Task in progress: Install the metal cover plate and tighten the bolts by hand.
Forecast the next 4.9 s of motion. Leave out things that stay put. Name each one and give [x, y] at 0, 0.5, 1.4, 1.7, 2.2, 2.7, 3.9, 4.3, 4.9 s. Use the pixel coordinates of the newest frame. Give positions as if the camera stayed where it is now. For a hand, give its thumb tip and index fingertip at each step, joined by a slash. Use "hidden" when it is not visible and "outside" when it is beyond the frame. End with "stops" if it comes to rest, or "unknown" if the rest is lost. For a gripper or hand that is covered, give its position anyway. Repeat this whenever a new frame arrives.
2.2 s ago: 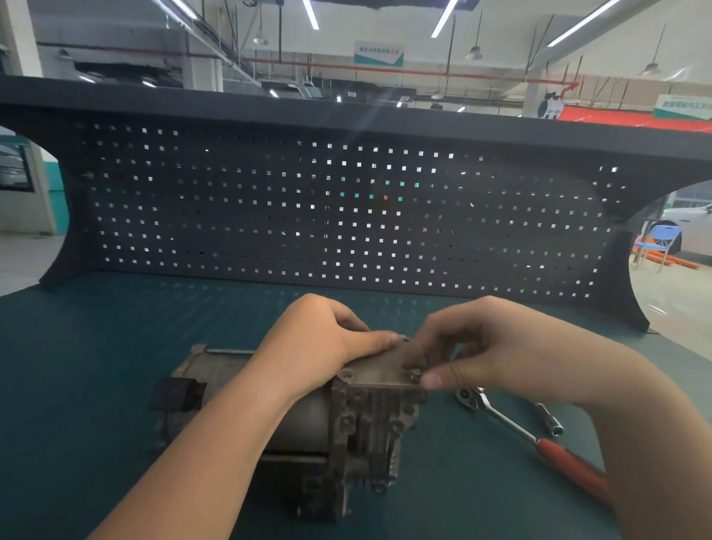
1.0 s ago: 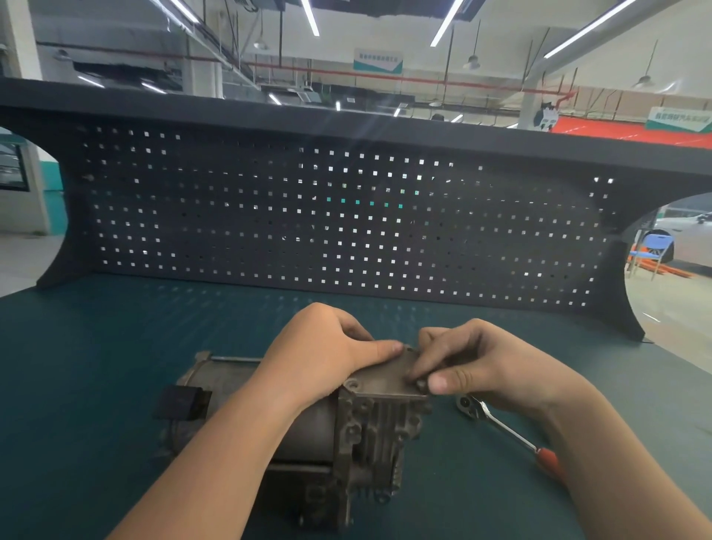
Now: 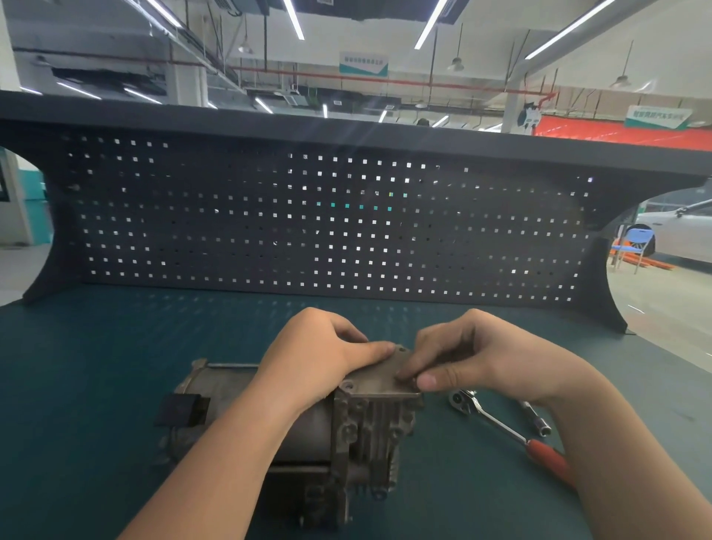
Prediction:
left hand: [399, 344]/[373, 351] [395, 343]/[371, 352] [397, 345]/[372, 351] [395, 344]/[370, 351] [398, 345]/[371, 353] [398, 348]/[373, 355] [286, 274]/[330, 312] [382, 318]/[369, 328] [391, 340]/[377, 349]
right hand: [411, 388]/[399, 381] [415, 376]/[391, 370] [414, 382]/[414, 388] [405, 387]/[401, 380] [404, 394]/[421, 393] [413, 388]/[402, 389] [306, 294]/[320, 307] [389, 287]/[403, 298] [413, 327]/[404, 317]

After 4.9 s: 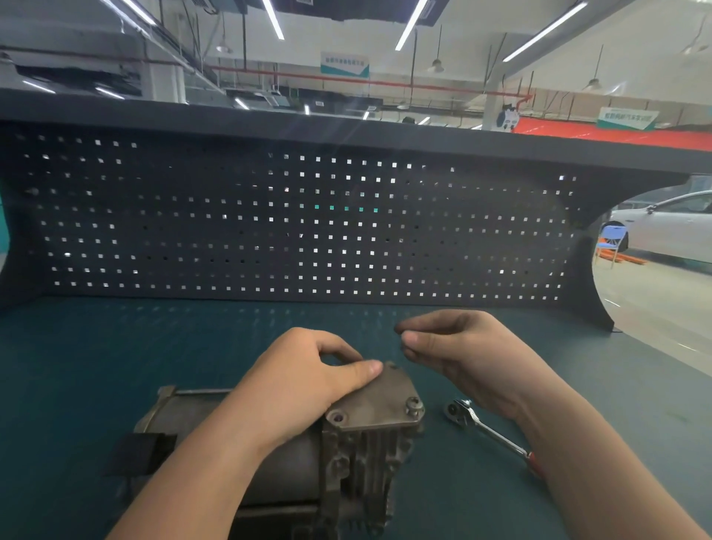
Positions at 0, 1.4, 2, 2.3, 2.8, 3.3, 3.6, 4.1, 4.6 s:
small metal bolt: [403, 340] [389, 356] stops
left hand: [384, 357]/[369, 367] [389, 361]/[375, 364] [389, 363]/[376, 360] [388, 363]/[382, 362] [381, 361]/[385, 368] [384, 354]/[379, 360] [368, 356]/[364, 368] stops
right hand: [408, 341]/[397, 329] [394, 359]/[386, 357] [388, 364]/[400, 361] [386, 368]/[391, 362] [393, 362]/[373, 359] [381, 362]/[409, 362] [391, 362]/[378, 362] [387, 360]/[388, 365] [388, 361]/[382, 363]

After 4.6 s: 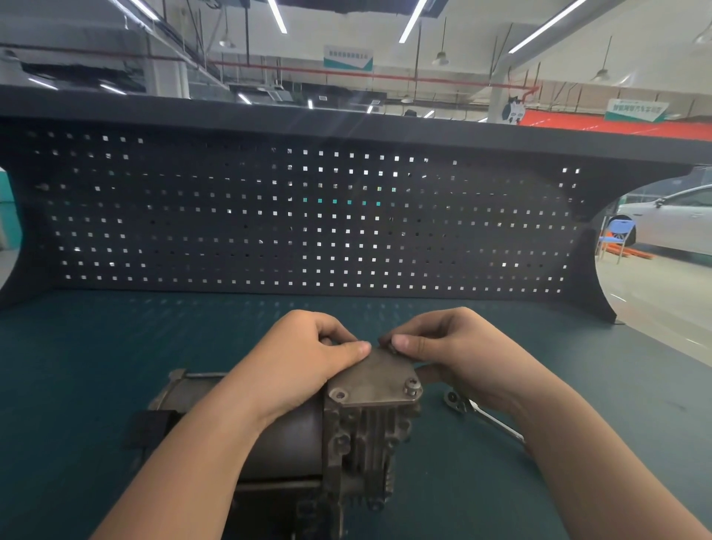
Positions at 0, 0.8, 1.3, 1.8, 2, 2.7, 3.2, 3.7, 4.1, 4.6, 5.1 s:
left hand: [372, 341]/[365, 355] [372, 342]/[365, 354] [372, 344]/[366, 354] [371, 343]/[364, 356] [371, 343]/[365, 355] [372, 344]/[366, 355] [374, 344]/[365, 355] [374, 344]/[365, 356] [371, 345]/[364, 354] [309, 259]/[342, 312] [270, 253]/[327, 310]
right hand: [388, 346]/[382, 348] [385, 347]/[377, 346] [383, 349]/[391, 353] [379, 349]/[384, 344] [388, 344]/[382, 348] [393, 348]/[380, 349] [387, 345]/[380, 344] [388, 343]/[380, 346] [378, 353]/[392, 345] [428, 272]/[419, 288] [299, 337]/[303, 359]

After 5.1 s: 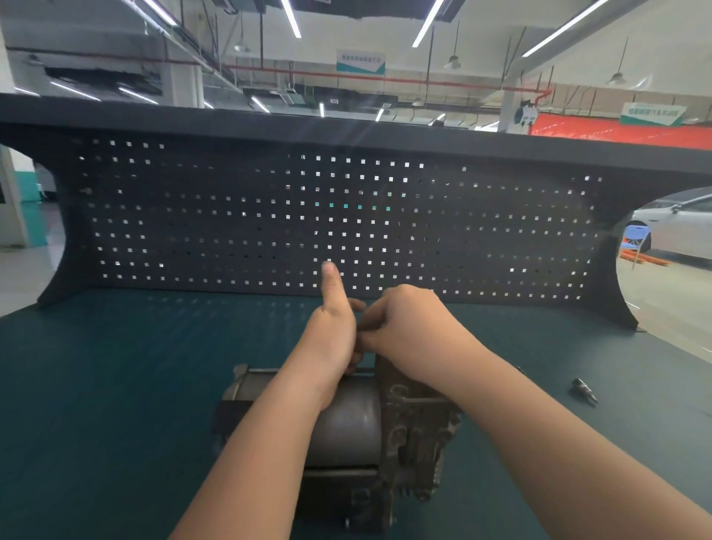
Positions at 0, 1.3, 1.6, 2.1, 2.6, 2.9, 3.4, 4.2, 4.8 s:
small metal bolt: hidden [390, 325] [388, 332] [385, 348] [384, 347] [384, 345] [384, 347] [385, 351] hidden
left hand: [327, 259]/[376, 312] [427, 411]/[408, 341] [425, 407]/[394, 351] [429, 412]/[400, 359] [426, 418]/[419, 372] [423, 417]/[419, 368] stops
right hand: [353, 337]/[360, 357] [382, 310]/[386, 323] [380, 322]/[385, 325] [372, 341]/[389, 341] [374, 343]/[390, 346] [379, 344]/[372, 340] [371, 357]/[383, 346] [382, 344]/[382, 344] [373, 351]/[380, 349]

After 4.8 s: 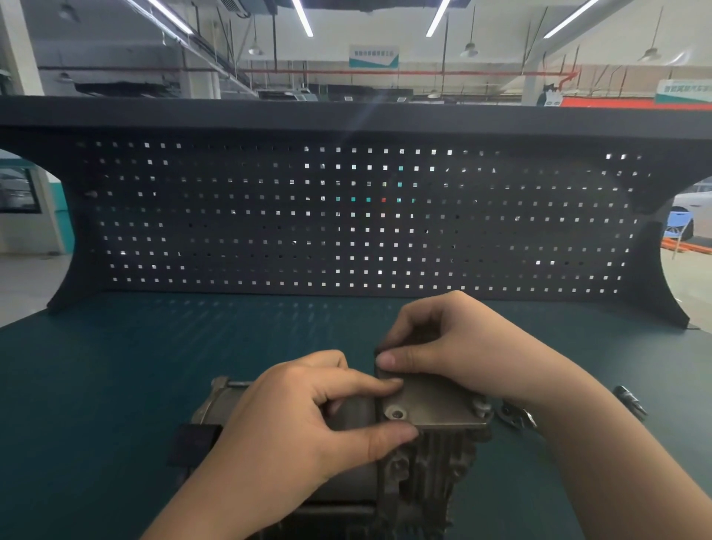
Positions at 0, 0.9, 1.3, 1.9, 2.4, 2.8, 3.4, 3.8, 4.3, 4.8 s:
left hand: [418, 458]/[419, 386] [418, 456]/[419, 382] [419, 455]/[419, 381] [417, 445]/[417, 386] [414, 445]/[418, 407] [416, 451]/[420, 379] [417, 454]/[419, 393] [416, 450]/[415, 384] [415, 449]/[416, 394] [402, 420]/[410, 377]
right hand: [370, 362]/[378, 359] [381, 353]/[369, 350] [386, 355]/[371, 352] [368, 363]/[384, 352] [350, 346]/[394, 355] [360, 352]/[397, 346] [359, 352]/[372, 342] [350, 342]/[380, 343] [359, 350]/[374, 355] [358, 343]/[380, 352]

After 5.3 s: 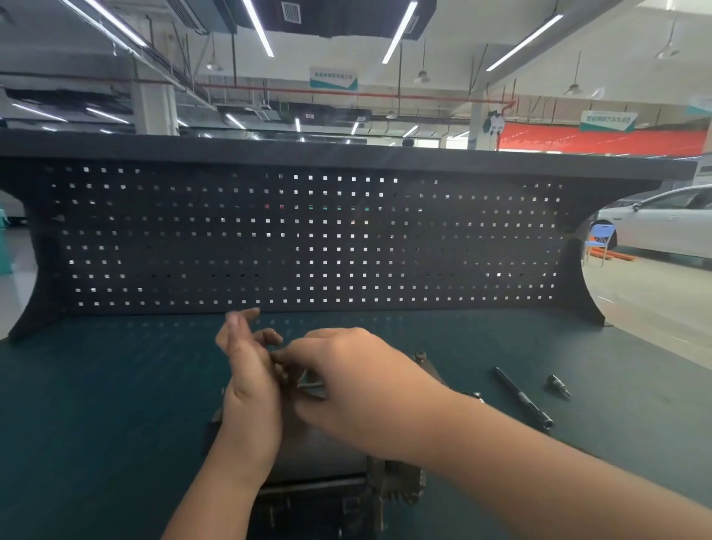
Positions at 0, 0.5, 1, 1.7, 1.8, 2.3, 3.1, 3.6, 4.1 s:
small metal bolt: hidden hidden [388, 391] [384, 374] [385, 376] [388, 385] [379, 393] [377, 395] hidden
left hand: [239, 317]/[272, 314] [328, 330]/[335, 330] [414, 422]/[366, 327] [408, 411]/[373, 337] [410, 413]/[381, 335] [418, 427]/[399, 353] [418, 423]/[395, 361] [418, 422]/[392, 361] [416, 425]/[395, 351]
right hand: [291, 386]/[274, 369] [349, 310]/[369, 314] [384, 380]/[373, 373] [376, 367]/[377, 368] [377, 368]/[375, 362] [380, 379]/[375, 363] [371, 399]/[367, 378] [373, 395]/[364, 389] [367, 406]/[353, 379]

